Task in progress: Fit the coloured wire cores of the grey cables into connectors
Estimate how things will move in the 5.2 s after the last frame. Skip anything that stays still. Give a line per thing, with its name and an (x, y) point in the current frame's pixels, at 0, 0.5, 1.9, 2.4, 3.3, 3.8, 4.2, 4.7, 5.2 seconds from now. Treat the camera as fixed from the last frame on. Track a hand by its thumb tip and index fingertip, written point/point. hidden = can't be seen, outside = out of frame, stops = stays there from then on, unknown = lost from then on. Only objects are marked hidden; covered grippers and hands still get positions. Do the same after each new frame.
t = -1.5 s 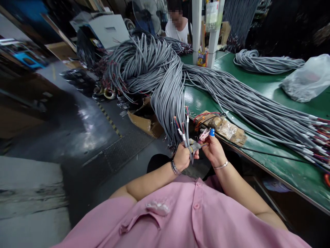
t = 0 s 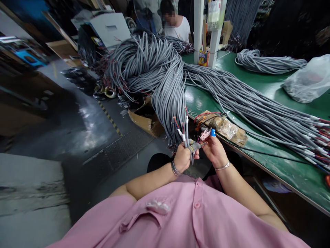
bunch of grey cables with coloured wire ends: (186, 140) (186, 145) (183, 144) (180, 144) (181, 144) (179, 144) (184, 138) (188, 138) (184, 141)
left hand: (199, 144)/(196, 147) (200, 152)/(196, 154) (196, 149)/(197, 151) (193, 147)/(194, 147) (194, 147)/(194, 150) (193, 146)/(193, 148) (197, 144)/(196, 147) (200, 144)/(199, 148) (198, 147)/(197, 151)
right hand: (212, 130)/(206, 134) (201, 147)/(200, 148) (200, 146)/(201, 147) (199, 147)/(200, 148) (197, 146)/(197, 147) (202, 145)/(200, 144) (211, 131)/(204, 135) stops

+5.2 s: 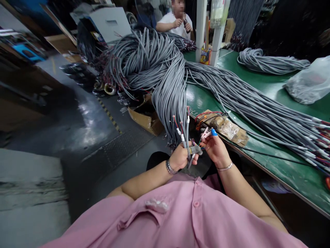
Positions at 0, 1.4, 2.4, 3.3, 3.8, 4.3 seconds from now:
bunch of grey cables with coloured wire ends: (185, 140) (185, 141) (185, 140) (185, 141) (184, 147) (185, 146)
left hand: (199, 147)/(198, 150) (200, 143)/(197, 145) (199, 141)/(198, 144) (198, 143)/(196, 146) (197, 150)/(196, 153) (199, 151)/(197, 153)
right hand: (214, 130)/(207, 135) (211, 130)/(207, 132) (214, 130)/(204, 132) (217, 130)/(207, 134) (201, 145)/(200, 146) (201, 145)/(198, 146)

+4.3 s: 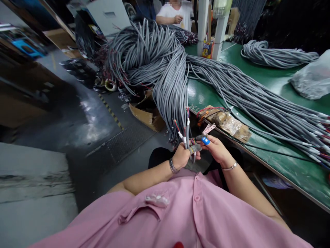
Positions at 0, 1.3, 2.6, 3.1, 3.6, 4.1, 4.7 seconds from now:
bunch of grey cables with coloured wire ends: (186, 142) (186, 136) (186, 136) (184, 139) (187, 156) (163, 157) (148, 151)
single grey cable: hidden hidden hidden hidden (197, 147) (202, 157) (204, 163)
left hand: (200, 146)/(198, 149) (202, 138)/(201, 140) (201, 138)/(200, 139) (199, 142)/(200, 146) (196, 163)/(196, 159) (174, 155)/(182, 157) (157, 145)/(164, 145)
right hand: (203, 141)/(199, 141) (217, 124)/(208, 129) (216, 125)/(207, 129) (218, 128)/(207, 133) (198, 150)/(195, 143) (203, 157)/(198, 154) (204, 166)/(197, 160)

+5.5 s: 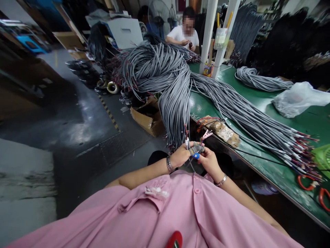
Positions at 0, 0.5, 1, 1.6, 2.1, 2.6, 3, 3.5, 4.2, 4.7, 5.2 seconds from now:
left hand: (200, 149)/(203, 146) (197, 148)/(196, 154) (201, 152)/(196, 154) (195, 144)/(194, 148) (195, 145)/(193, 151) (198, 148)/(195, 155) (196, 146)/(193, 152) stops
right hand: (193, 156)/(196, 152) (201, 148)/(199, 147) (199, 147)/(200, 148) (199, 149)/(200, 151) (201, 148)/(199, 147) (198, 146)/(198, 148) (202, 145)/(200, 146) (199, 148)/(199, 148) (198, 146)/(198, 147) stops

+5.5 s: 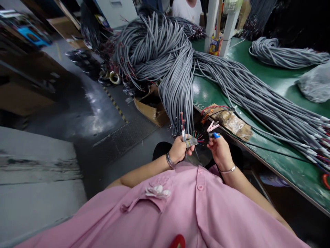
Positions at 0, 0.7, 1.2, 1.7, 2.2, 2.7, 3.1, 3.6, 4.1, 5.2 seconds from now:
bunch of grey cables with coloured wire ends: (184, 137) (197, 130) (197, 132) stops
left hand: (196, 140)/(194, 145) (207, 136)/(205, 138) (206, 137)/(205, 139) (206, 140)/(204, 143) (207, 137)/(204, 140) (207, 137)/(205, 140) (209, 140)/(205, 144) (207, 136)/(205, 141) stops
right hand: (215, 135)/(211, 138) (220, 124)/(211, 128) (219, 123)/(211, 126) (221, 125)/(212, 127) (219, 123)/(210, 126) (218, 122)/(212, 124) (222, 123)/(212, 126) (221, 127)/(214, 129) (220, 123)/(213, 126) (220, 122)/(213, 126)

